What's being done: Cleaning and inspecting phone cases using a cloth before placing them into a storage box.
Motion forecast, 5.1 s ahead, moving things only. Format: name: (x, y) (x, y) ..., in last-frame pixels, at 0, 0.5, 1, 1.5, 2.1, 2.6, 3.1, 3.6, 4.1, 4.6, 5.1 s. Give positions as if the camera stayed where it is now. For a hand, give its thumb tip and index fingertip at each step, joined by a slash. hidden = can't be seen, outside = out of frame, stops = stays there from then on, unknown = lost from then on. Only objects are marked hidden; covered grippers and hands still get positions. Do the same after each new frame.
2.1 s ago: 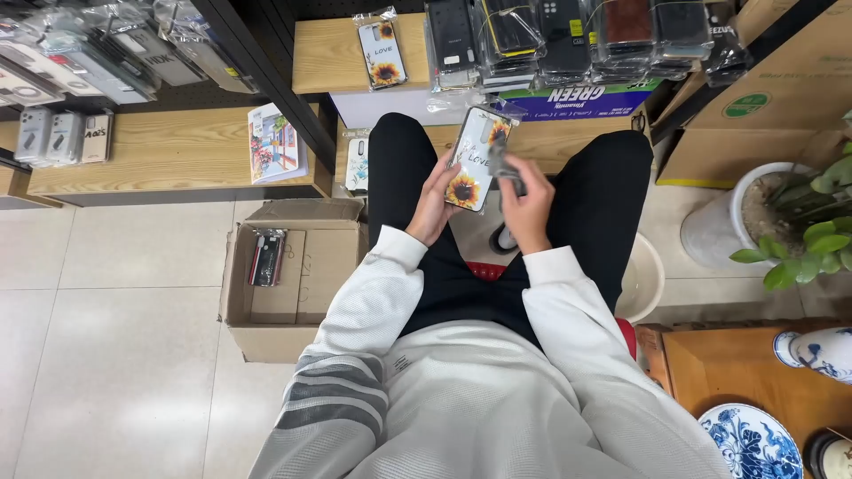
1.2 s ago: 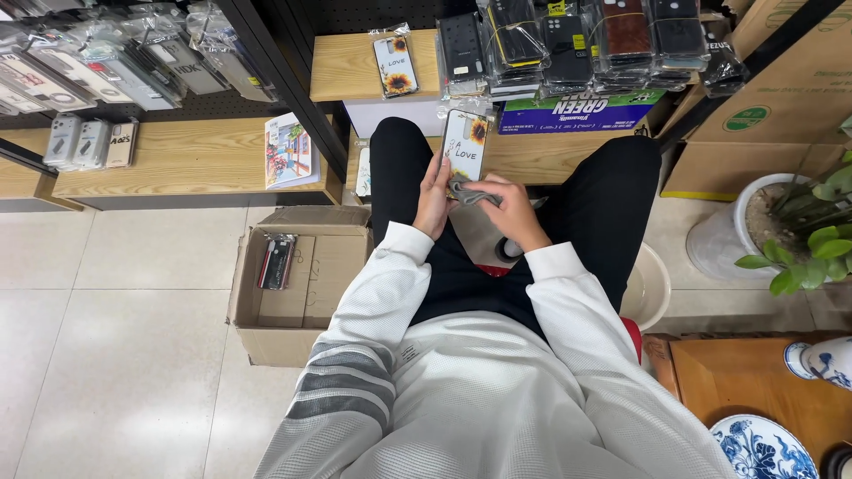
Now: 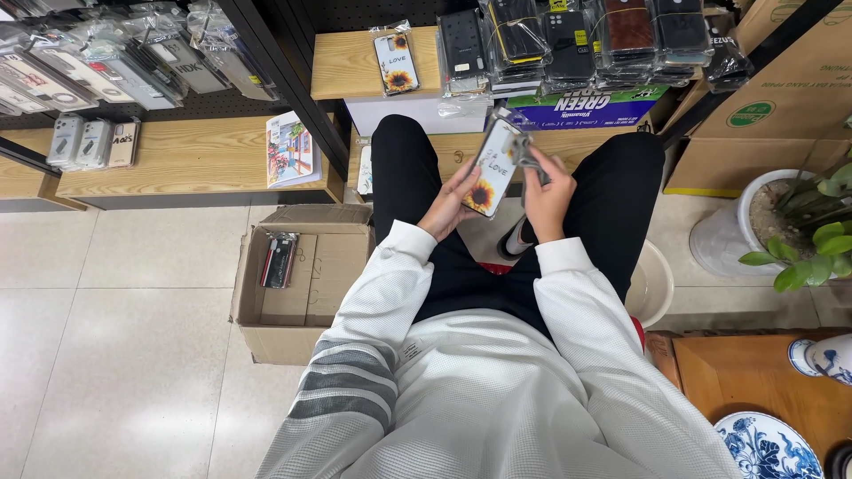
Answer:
sunflower LOVE phone case in plastic wrap: (495, 168) (505, 179) (498, 179) (482, 162) (474, 157) (474, 154) (471, 156) (476, 157) (493, 166) (505, 181) (487, 166)
gray cleaning cloth: (528, 160) (538, 157) (515, 160) (473, 185) (489, 182) (483, 183) (497, 183) (506, 177) (529, 162) (535, 158) (492, 184)
left hand: (479, 167)/(480, 155) (495, 181)/(495, 166) (481, 164)/(490, 167) (442, 149)/(472, 151) (461, 158)/(459, 144) (459, 157)/(458, 145) (453, 159)/(453, 154) (457, 158)/(460, 154) (479, 167)/(477, 157) (505, 187)/(501, 170) (466, 157)/(479, 169)
right hand: (528, 166)/(528, 146) (539, 161)/(540, 142) (520, 172)/(513, 150) (478, 193)/(466, 177) (488, 186)/(479, 171) (490, 190)/(479, 173) (492, 185)/(490, 164) (503, 179)/(503, 157) (525, 161)/(529, 144) (532, 159)/(538, 142) (489, 188)/(480, 170)

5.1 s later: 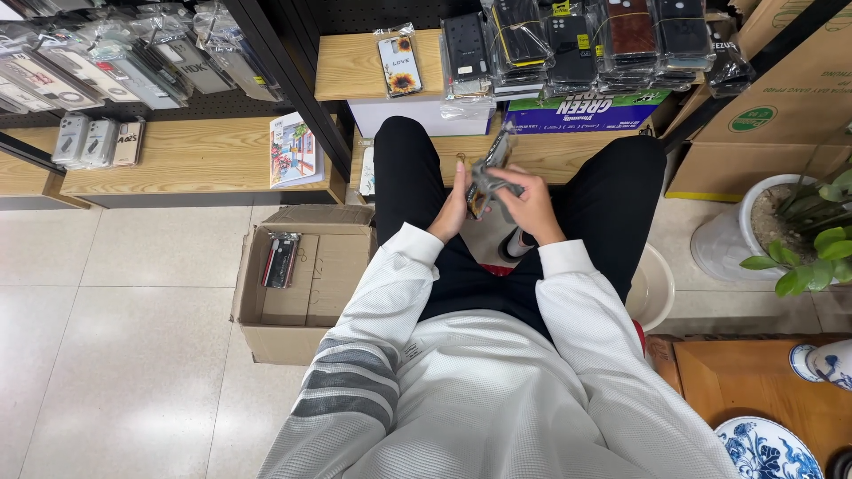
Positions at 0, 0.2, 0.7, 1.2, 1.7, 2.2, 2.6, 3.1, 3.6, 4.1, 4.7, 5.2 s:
sunflower LOVE phone case in plastic wrap: (490, 168) (492, 175) (477, 159) (466, 150) (464, 149) (485, 159) (470, 152) (482, 160) (495, 168) (505, 180) (500, 177) (493, 166)
gray cleaning cloth: (494, 185) (500, 176) (476, 201) (475, 199) (487, 197) (497, 183) (498, 188) (512, 178) (537, 160) (539, 159) (523, 160) (501, 175)
left hand: (469, 158)/(482, 170) (465, 161)/(484, 170) (451, 147)/(471, 146) (453, 150)/(447, 142) (449, 152)/(445, 141) (472, 165)/(472, 152) (451, 157)/(456, 146) (461, 161)/(471, 163) (474, 165)/(481, 159) (493, 182)/(497, 172) (479, 170)/(497, 175) (464, 164)/(487, 171)
right hand: (491, 189)/(482, 171) (499, 183)/(492, 163) (482, 208)/(467, 189) (480, 206)/(463, 187) (488, 202)/(475, 185) (496, 190)/(487, 170) (498, 188)/(492, 169) (507, 177)/(511, 155) (537, 160)/(544, 143) (537, 161)/(544, 142) (525, 167)/(524, 149) (501, 181)/(493, 161)

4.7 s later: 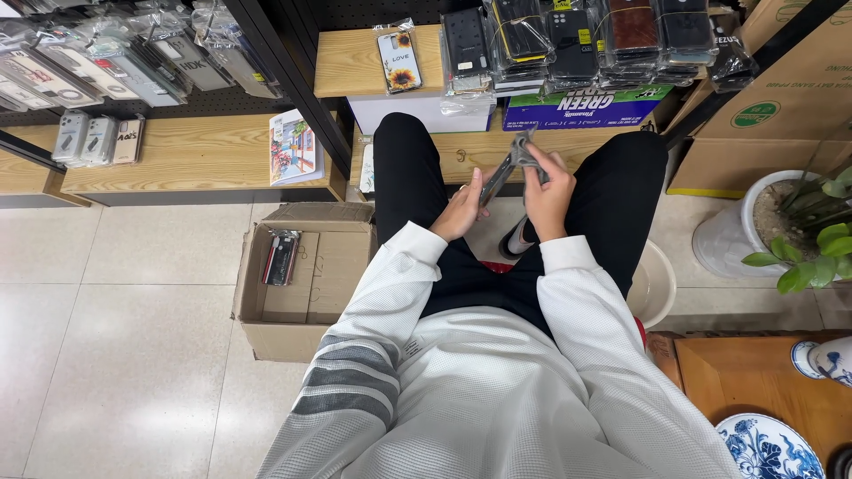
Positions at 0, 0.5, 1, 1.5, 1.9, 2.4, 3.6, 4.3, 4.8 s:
sunflower LOVE phone case in plastic wrap: (501, 174) (494, 162) (483, 155) (479, 153) (485, 158) (489, 158) (497, 168) (477, 154) (480, 156)
gray cleaning cloth: (524, 157) (502, 172) (480, 194) (501, 182) (516, 170) (519, 167) (527, 161) (509, 176) (504, 173)
left hand: (479, 167)/(498, 171) (464, 160)/(488, 168) (452, 137)/(479, 153) (468, 154)/(465, 146) (466, 158)/(479, 163) (471, 159)/(477, 159) (501, 183)/(504, 163) (478, 164)/(466, 147) (476, 162)/(471, 153)
right hand: (526, 164)/(525, 145) (502, 178)/(494, 158) (483, 202)/(468, 183) (500, 184)/(491, 164) (515, 169)/(515, 149) (515, 166)/(519, 148) (523, 165)/(524, 143) (506, 176)/(503, 156) (505, 177)/(498, 159)

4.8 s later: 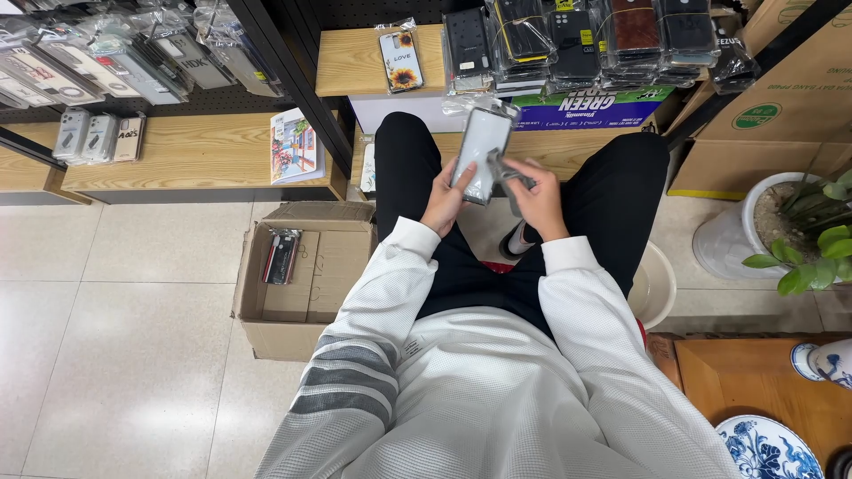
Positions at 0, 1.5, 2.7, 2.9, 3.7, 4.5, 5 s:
sunflower LOVE phone case in plastic wrap: (481, 156) (504, 182) (504, 178) (489, 160) (488, 160) (491, 160) (468, 145)
gray cleaning cloth: (505, 173) (529, 152) (525, 156) (481, 188) (495, 179) (515, 171) (498, 185)
left hand: (477, 161)/(472, 153) (500, 189)/(502, 168) (502, 212)/(501, 172) (489, 197)/(483, 164) (491, 191)/(482, 155) (494, 190)/(486, 153) (479, 174)/(460, 146)
right hand: (505, 177)/(498, 158) (533, 163)/(531, 141) (522, 166)/(520, 147) (486, 193)/(474, 178) (498, 185)/(488, 166) (512, 173)/(512, 152) (496, 186)/(490, 166)

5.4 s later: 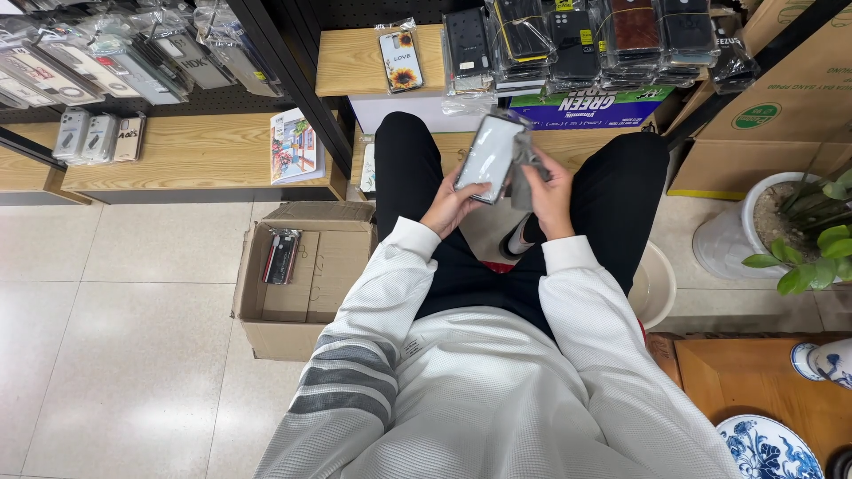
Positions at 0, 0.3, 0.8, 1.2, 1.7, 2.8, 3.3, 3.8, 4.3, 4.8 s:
sunflower LOVE phone case in plastic wrap: (487, 157) (489, 159) (505, 168) (504, 164) (493, 158) (497, 166) (498, 177) (492, 170) (511, 172) (479, 154)
gray cleaning cloth: (524, 168) (525, 168) (541, 160) (542, 160) (501, 181) (511, 173) (529, 165) (512, 171) (547, 156) (513, 173)
left hand: (496, 185)/(474, 157) (494, 188)/(474, 157) (501, 203)/(500, 163) (498, 197)/(496, 158) (493, 194)/(489, 158) (489, 201)/(496, 161) (483, 208)/(499, 171) (479, 205)/(488, 167) (495, 207)/(508, 175) (478, 175)/(469, 163)
right hand: (520, 163)/(527, 142) (520, 163)/(524, 145) (537, 158)/(545, 142) (540, 159)/(547, 141) (494, 184)/(492, 163) (508, 174)/(507, 155) (527, 165)/(528, 147) (508, 172)/(508, 154) (546, 154)/(552, 138) (506, 169)/(509, 149)

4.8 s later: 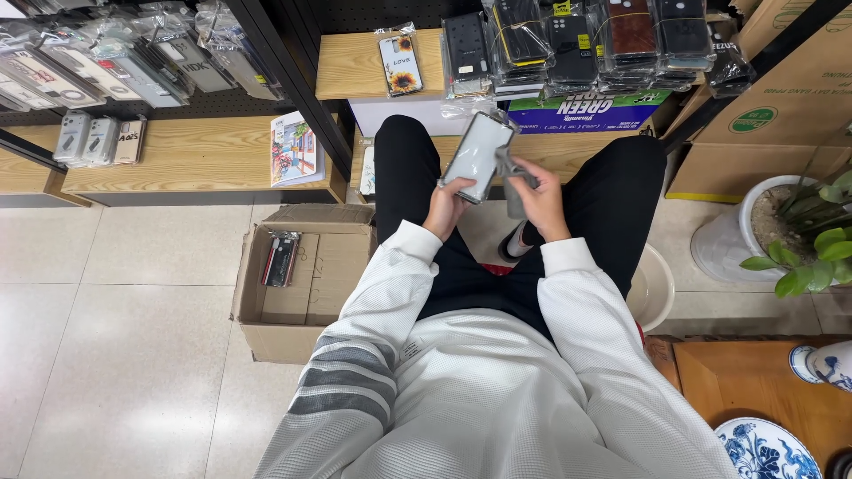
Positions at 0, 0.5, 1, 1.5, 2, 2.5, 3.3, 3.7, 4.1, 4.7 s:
sunflower LOVE phone case in plastic wrap: (478, 157) (481, 160) (486, 156) (490, 162) (485, 164) (485, 168) (495, 175) (490, 170) (487, 171) (494, 179)
gray cleaning cloth: (511, 176) (514, 173) (524, 168) (514, 171) (530, 163) (521, 169) (534, 162) (526, 164) (501, 172) (497, 171)
left hand: (477, 178)/(468, 166) (479, 181)/(475, 172) (492, 192)/(474, 163) (477, 168)/(490, 162) (497, 182)/(478, 161) (496, 188)/(474, 157) (503, 196)/(488, 163) (498, 192)/(480, 158) (500, 191)/(481, 159) (504, 198)/(487, 162)
right hand: (505, 172)/(508, 152) (508, 174)/(511, 154) (523, 164)/(526, 147) (510, 171)/(512, 153) (529, 160)/(535, 142) (517, 169)/(517, 151) (531, 166)/(535, 145) (520, 168)/(522, 150) (500, 181)/(498, 161) (501, 180)/(496, 162)

